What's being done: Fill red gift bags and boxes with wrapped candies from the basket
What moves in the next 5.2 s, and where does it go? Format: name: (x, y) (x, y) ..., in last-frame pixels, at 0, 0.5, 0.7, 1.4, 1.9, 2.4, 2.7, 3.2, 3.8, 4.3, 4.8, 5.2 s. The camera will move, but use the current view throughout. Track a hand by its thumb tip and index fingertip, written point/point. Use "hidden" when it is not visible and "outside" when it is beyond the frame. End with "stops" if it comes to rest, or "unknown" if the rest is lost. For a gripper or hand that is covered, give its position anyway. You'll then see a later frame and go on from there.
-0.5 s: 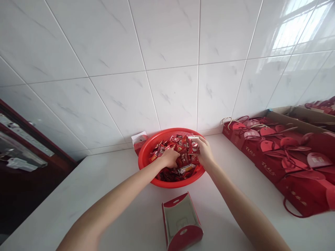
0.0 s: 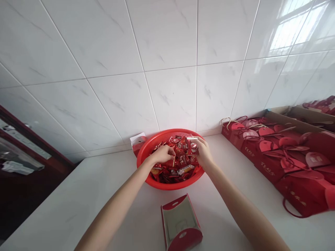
red cardboard gift box: (181, 223) (181, 223) (181, 223) (181, 223) (181, 223) (181, 223) (181, 223) (181, 223) (182, 220) (182, 217) stops
handful of red wrapped candies: (193, 146) (193, 146) (192, 146) (192, 146) (192, 146) (183, 152) (181, 167) (192, 176) (180, 203) (175, 208) (179, 210) (177, 218)
red-orange candy packet: (172, 160) (168, 153) (168, 152) (166, 168) stops
small red wrapped candy: hidden hidden hidden (170, 151) (170, 150) (158, 153) (156, 167) hidden hidden hidden hidden hidden
left hand: (173, 158)/(174, 159) (172, 145)/(173, 145) (170, 144)/(172, 145) (168, 154)/(174, 152) (172, 156)/(176, 152) (164, 154)/(164, 150) (163, 172)/(162, 158) (168, 215)/(167, 214) (171, 230)/(177, 213) (176, 231)/(178, 208) (178, 239)/(178, 194) (176, 239)/(177, 195)
right hand: (190, 140)/(189, 139) (190, 140)/(190, 140) (190, 140)/(190, 140) (190, 140)/(190, 141) (189, 140)/(189, 140) (180, 145)/(180, 144) (177, 158)/(177, 154) (186, 171)/(183, 164) (182, 204)/(175, 202) (179, 206)/(169, 207) (186, 204)/(172, 207) (180, 204)/(163, 207)

